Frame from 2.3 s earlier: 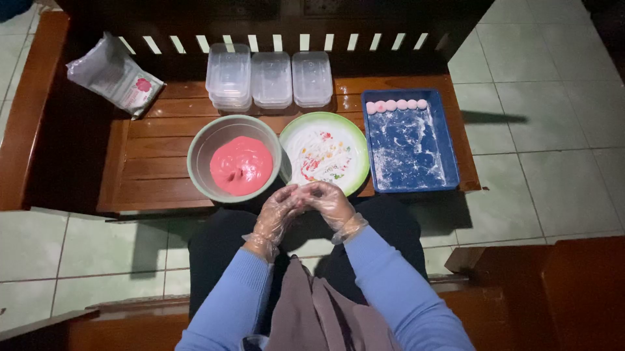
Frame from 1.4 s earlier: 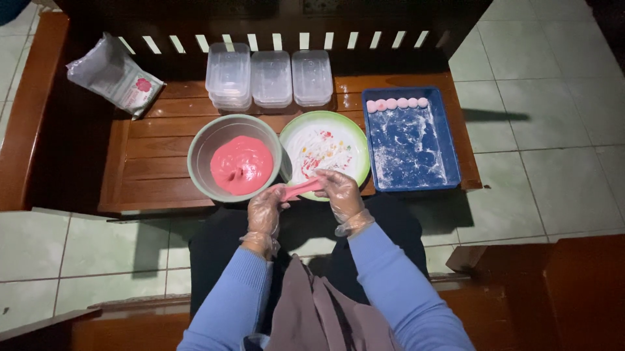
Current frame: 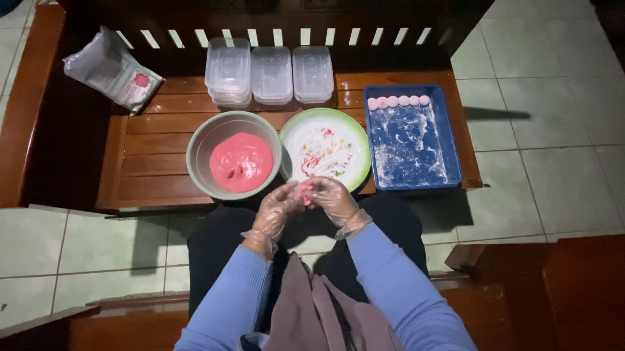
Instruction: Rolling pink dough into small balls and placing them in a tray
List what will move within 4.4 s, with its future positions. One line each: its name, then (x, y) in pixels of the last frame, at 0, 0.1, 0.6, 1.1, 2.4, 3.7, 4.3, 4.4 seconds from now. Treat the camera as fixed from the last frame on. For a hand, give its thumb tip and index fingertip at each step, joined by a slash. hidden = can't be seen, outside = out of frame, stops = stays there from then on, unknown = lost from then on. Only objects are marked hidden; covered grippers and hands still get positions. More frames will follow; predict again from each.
left hand: (300, 196)/(294, 183) (304, 198)/(301, 188) (301, 192)/(296, 182) (298, 189)/(292, 180) (295, 192)/(296, 195) (296, 196)/(293, 193) (302, 209)/(306, 195) (292, 197)/(300, 189)
right hand: (304, 192)/(306, 181) (304, 196)/(303, 186) (298, 196)/(299, 180) (298, 193)/(300, 181) (316, 175)/(326, 178) (314, 179)/(317, 173) (307, 181)/(316, 179) (300, 192)/(306, 187)

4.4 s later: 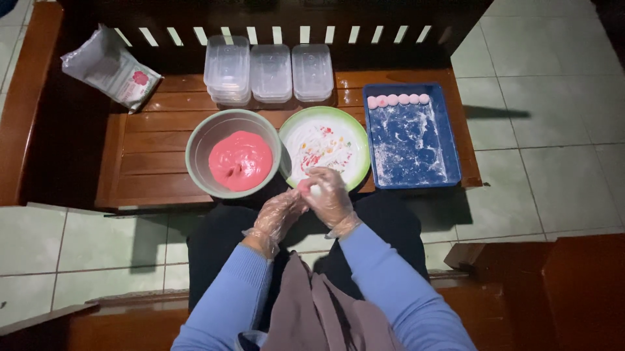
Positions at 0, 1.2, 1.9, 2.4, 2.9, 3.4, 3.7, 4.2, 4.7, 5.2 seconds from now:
small pink dough ball: (304, 187) (298, 198) (294, 189) (298, 191) (299, 198) (305, 202) (302, 200) (298, 196) (292, 188) (296, 185)
left hand: (292, 196)/(300, 188) (297, 199)/(297, 191) (289, 188)/(288, 184) (293, 188)/(292, 186) (295, 194)/(295, 194) (307, 200)/(309, 187) (302, 197)/(303, 186) (298, 196)/(294, 192) (291, 187)/(288, 184) (296, 191)/(295, 184)
right hand: (300, 191)/(306, 186) (298, 192)/(298, 180) (294, 192)/(300, 178) (304, 185)/(301, 179) (301, 194)/(300, 189) (304, 193)/(308, 181) (312, 183)/(312, 178) (294, 209)/(292, 184) (293, 202)/(302, 174) (299, 188)/(303, 182)

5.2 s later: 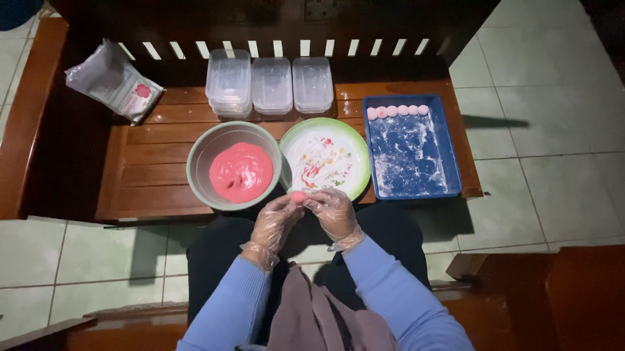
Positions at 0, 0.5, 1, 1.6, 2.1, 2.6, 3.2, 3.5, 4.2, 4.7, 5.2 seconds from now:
small pink dough ball: (298, 197) (295, 200) (293, 209) (297, 205) (299, 206) (304, 202) (299, 205) (300, 207) (310, 200) (278, 220) (280, 219)
left hand: (299, 202)/(297, 196) (297, 204)/(294, 201) (295, 208)/(293, 204) (298, 210)/(295, 205) (300, 207)/(299, 201) (303, 205)/(303, 201) (296, 203)/(292, 199) (300, 198)/(298, 198) (287, 199)/(288, 198) (258, 184)/(287, 177) (254, 193)/(292, 182)
right hand: (302, 201)/(305, 195) (300, 202)/(303, 194) (284, 217)/(294, 205) (283, 222)/(289, 193) (291, 214)/(290, 195) (293, 213)/(293, 194) (288, 214)/(291, 196) (285, 215)/(288, 194) (295, 205)/(300, 189) (270, 237)/(270, 202) (253, 267)/(243, 221)

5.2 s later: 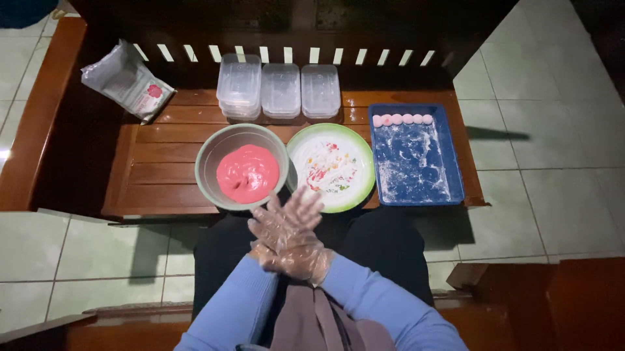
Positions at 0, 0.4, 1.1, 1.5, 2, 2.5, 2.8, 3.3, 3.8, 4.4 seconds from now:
left hand: (262, 192)/(299, 184) (246, 197)/(281, 183) (268, 197)/(302, 188) (245, 195)/(277, 178) (259, 190)/(293, 176) (250, 187)/(284, 170) (280, 190)/(308, 181) (255, 186)/(290, 173) (255, 186)/(288, 173) (259, 184)/(296, 174)
right hand: (259, 265)/(251, 219) (277, 253)/(284, 199) (273, 273)/(274, 214) (267, 284)/(261, 225) (279, 248)/(288, 192) (265, 276)/(262, 218) (276, 241)/(281, 193) (274, 253)/(270, 205) (280, 237)/(285, 190) (278, 237)/(273, 198)

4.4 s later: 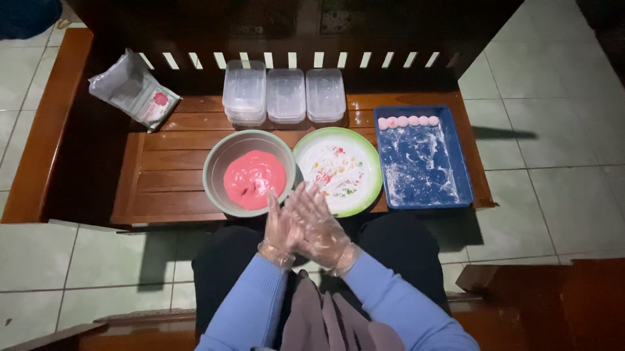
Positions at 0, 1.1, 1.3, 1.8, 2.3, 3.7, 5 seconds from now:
small pink dough ball: hidden (337, 183) (338, 164) (328, 163) (338, 181) (337, 182) (339, 195)
left hand: (268, 193)/(304, 181) (266, 175)/(271, 168) (255, 171)/(263, 166) (256, 169)/(264, 163) (262, 170)/(269, 164) stops
right hand: (288, 246)/(283, 207) (336, 176)/(337, 170) (338, 160)/(339, 154) (334, 170)/(326, 163) (345, 187)/(339, 185) (339, 190)/(336, 179) (336, 195)/(339, 189)

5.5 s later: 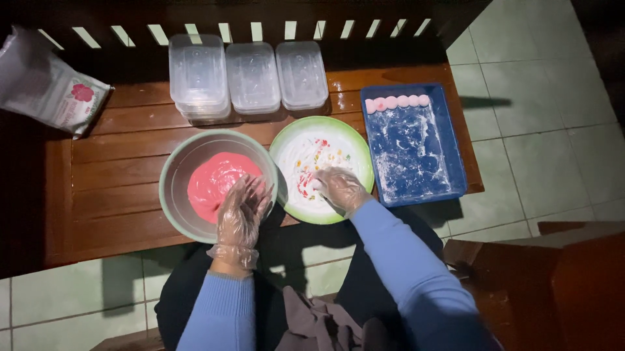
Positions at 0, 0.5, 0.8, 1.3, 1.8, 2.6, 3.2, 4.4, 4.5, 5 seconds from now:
small pink dough ball: (316, 183) (313, 191) (312, 188) (310, 192) (309, 184) (318, 171) (332, 160) (398, 119) (397, 120) (378, 116)
left hand: (241, 182)/(248, 174) (242, 182)/(248, 173) (241, 183)/(248, 174) (242, 183)/(249, 174) (242, 183)/(249, 174) (242, 183)/(249, 175) (246, 183)/(252, 175) (253, 179)/(261, 172) stops
right hand: (315, 182)/(315, 176) (309, 198)/(309, 184) (309, 189)/(307, 184) (311, 189)/(308, 186) (309, 189)/(308, 181) (318, 170)/(313, 162) (325, 166)/(326, 151) (394, 111)/(390, 110) (396, 118)/(390, 115) (384, 123)/(380, 108)

